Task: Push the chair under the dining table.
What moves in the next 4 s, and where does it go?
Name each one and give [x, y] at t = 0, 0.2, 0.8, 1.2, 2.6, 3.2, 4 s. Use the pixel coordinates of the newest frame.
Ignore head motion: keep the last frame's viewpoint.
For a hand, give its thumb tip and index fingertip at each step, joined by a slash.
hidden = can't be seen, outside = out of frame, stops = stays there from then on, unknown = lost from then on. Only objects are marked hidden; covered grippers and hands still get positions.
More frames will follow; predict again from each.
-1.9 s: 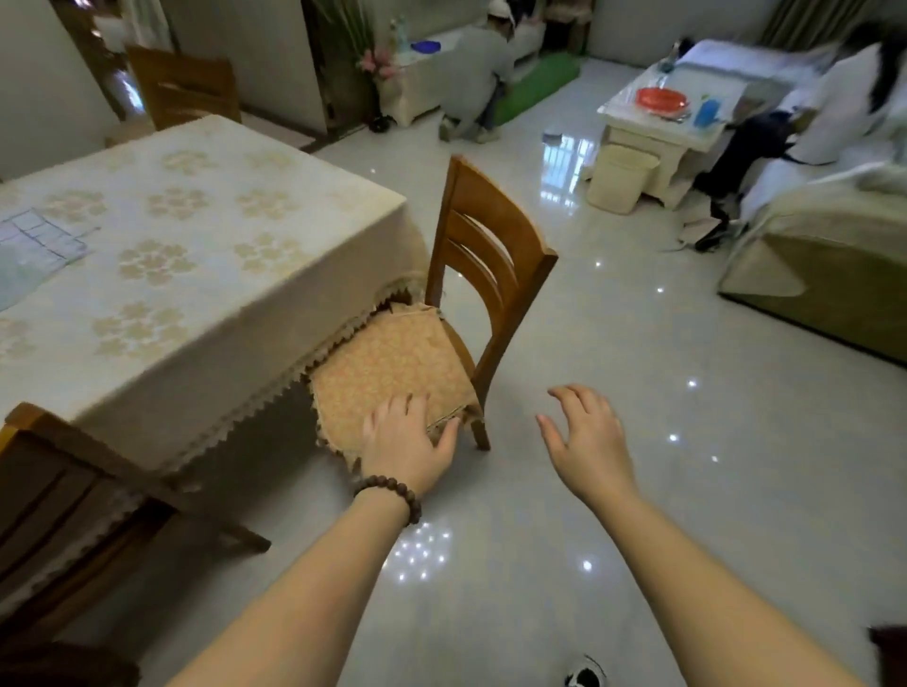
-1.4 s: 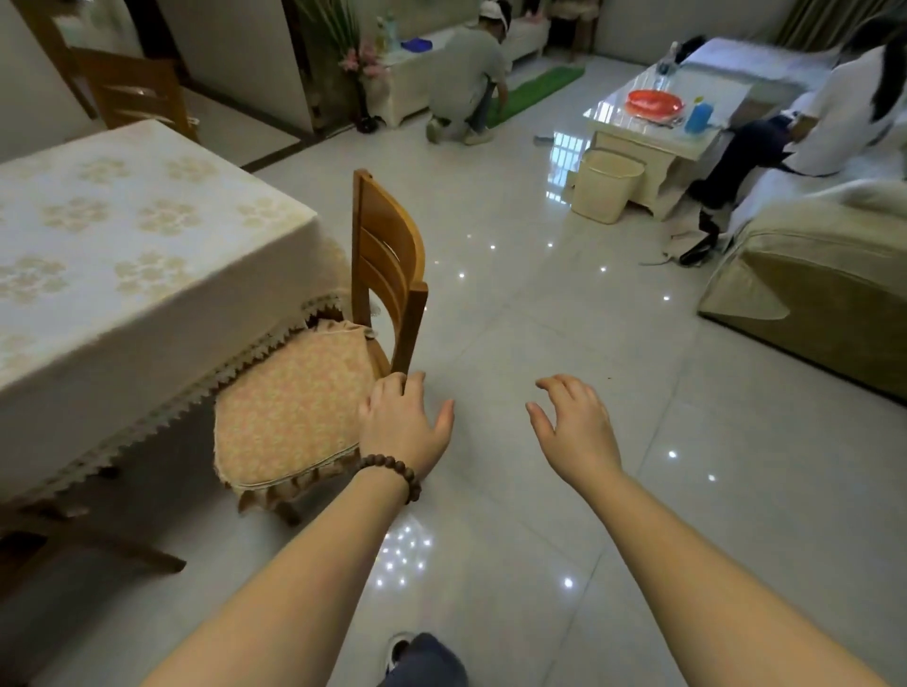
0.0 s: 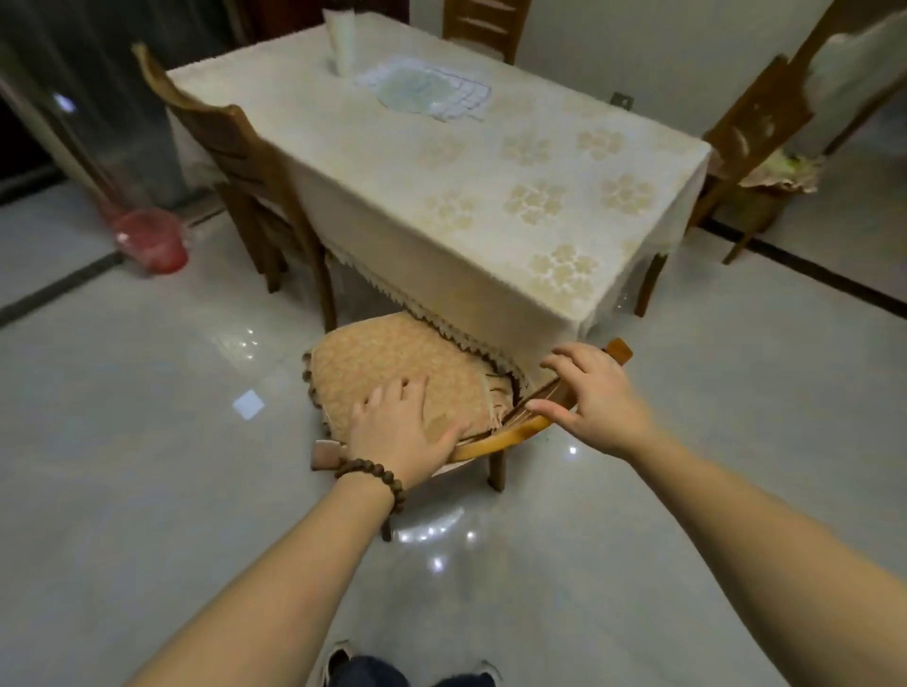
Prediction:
wooden chair with seat cushion: [446, 411] [446, 411] [430, 416] [393, 393] [355, 311] [392, 320] [397, 302]
left hand: [468, 414]/[426, 369] [472, 460]/[422, 394] [409, 456]/[388, 450] [306, 394]/[301, 384] [257, 203]/[256, 198] [314, 211]/[318, 205] [328, 193]/[329, 184]
right hand: [527, 400]/[541, 362] [529, 412]/[530, 363] [527, 436]/[542, 415] [433, 422]/[456, 416] [317, 262]/[334, 258] [374, 267]/[390, 258] [385, 236]/[399, 232]

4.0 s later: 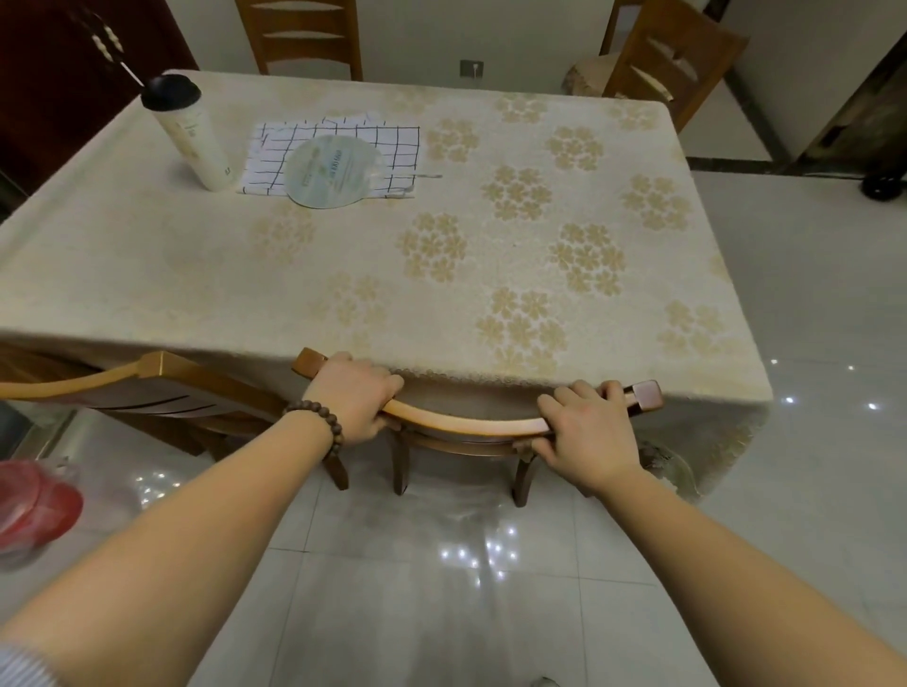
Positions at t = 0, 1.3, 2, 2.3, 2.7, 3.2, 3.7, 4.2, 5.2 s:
left hand: [399, 412]/[390, 396] [638, 611]/[606, 514] outside outside outside outside [878, 65]/[845, 54] [772, 1]/outside [724, 13]/[690, 41]
right hand: [533, 439]/[553, 424] [741, 651]/[772, 609] outside outside outside outside outside [782, 6]/[769, 0] [697, 20]/[668, 19]

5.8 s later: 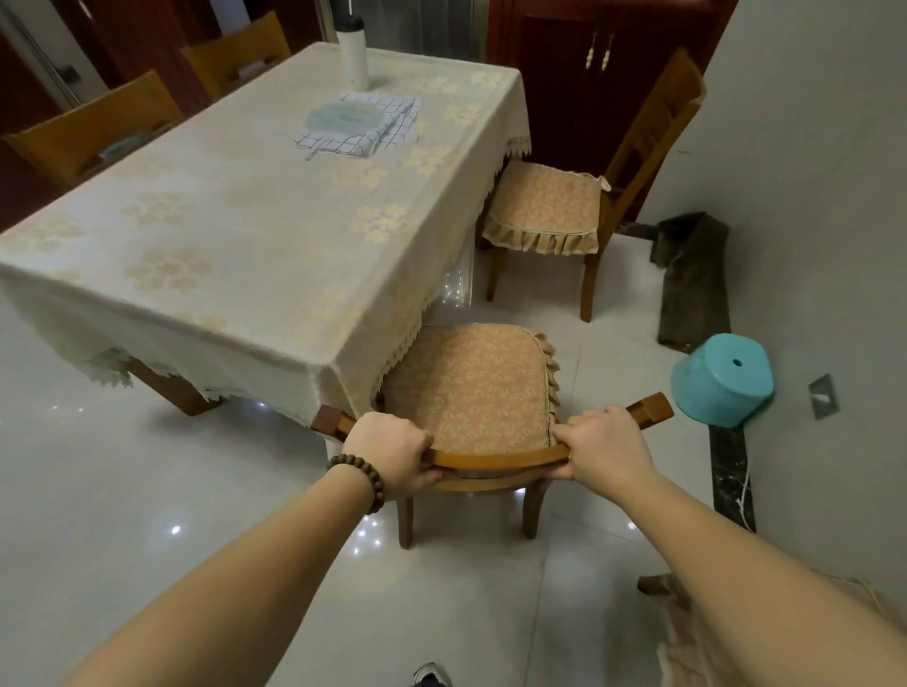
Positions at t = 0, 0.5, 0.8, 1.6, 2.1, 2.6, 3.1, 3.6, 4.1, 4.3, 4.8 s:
wooden chair with seat cushion: [475, 432] [496, 383] [509, 351] [515, 297] [558, 298] [604, 323] [628, 340] [600, 322] [564, 321] [539, 320] [502, 322]
left hand: [446, 463]/[410, 450] [494, 378]/[464, 369] [503, 308]/[467, 302] [527, 188]/[472, 201] [606, 192]/[569, 215] [700, 248]/[668, 263] [754, 296]/[732, 317] [736, 261]/[728, 280] [672, 268]/[649, 285] [631, 273]/[606, 289] [564, 264]/[539, 280]
right hand: [546, 485]/[571, 456] [573, 369]/[597, 354] [571, 298]/[587, 281] [568, 177]/[574, 157] [624, 169]/[607, 156] [707, 216]/[688, 200] [741, 251]/[749, 236] [709, 228]/[700, 218] [677, 241]/[677, 222] [646, 248]/[645, 229] [585, 237]/[583, 218]

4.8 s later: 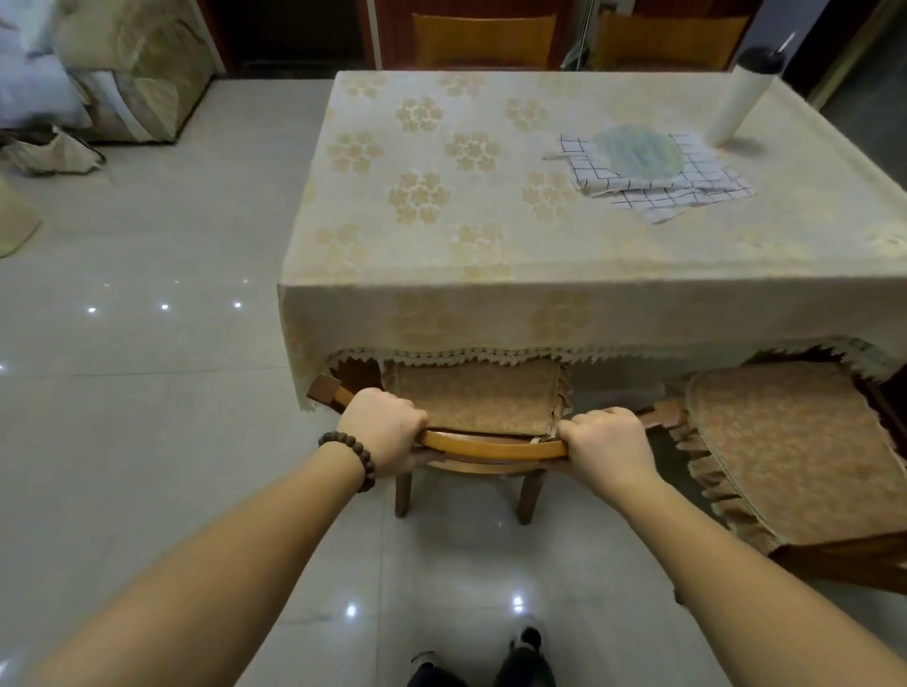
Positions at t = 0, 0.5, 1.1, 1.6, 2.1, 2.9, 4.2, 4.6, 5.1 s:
wooden chair with seat cushion: [475, 439] [491, 382] [474, 354] stops
wooden chair with seat cushion: [815, 489] [815, 489] [815, 489] [815, 489] [815, 489] [815, 489] [815, 489] [815, 489] outside
left hand: [447, 447]/[417, 426] [474, 360]/[441, 349] [444, 316]/[418, 308] [465, 313]/[437, 263] [574, 367]/[536, 321] outside outside outside outside
right hand: [557, 474]/[576, 456] [565, 349]/[574, 339] [537, 335]/[547, 317] [520, 311]/[530, 252] [615, 369]/[642, 328] outside outside outside outside

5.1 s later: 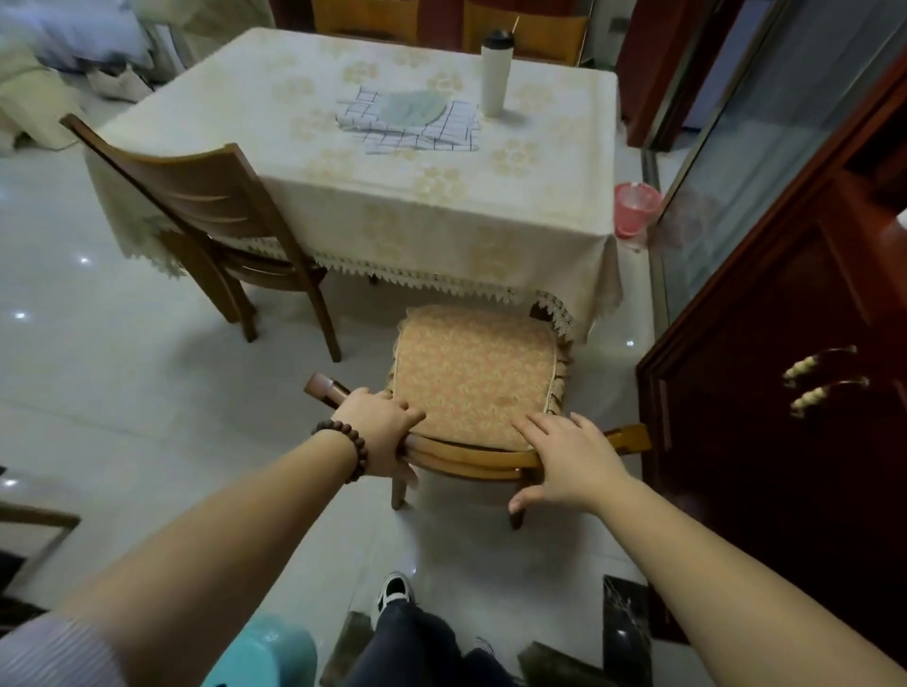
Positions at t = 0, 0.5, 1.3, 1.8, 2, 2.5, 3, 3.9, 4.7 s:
wooden chair with seat cushion: [475, 422] [469, 418] [408, 345] [386, 288] [389, 276] [417, 235] [421, 232] [413, 219] [429, 213]
left hand: [424, 476]/[423, 412] [409, 440]/[382, 433] [341, 339]/[328, 332] [343, 275]/[328, 267] [350, 259]/[336, 253] [386, 219]/[372, 214] [392, 228]/[378, 181] [389, 208]/[356, 154] [403, 197]/[345, 159]
right hand: [504, 503]/[512, 412] [535, 446]/[531, 452] [458, 356]/[456, 355] [434, 289]/[435, 289] [438, 270]/[443, 270] [460, 223]/[466, 223] [457, 246]/[469, 207] [423, 214]/[451, 181] [476, 198]/[536, 168]

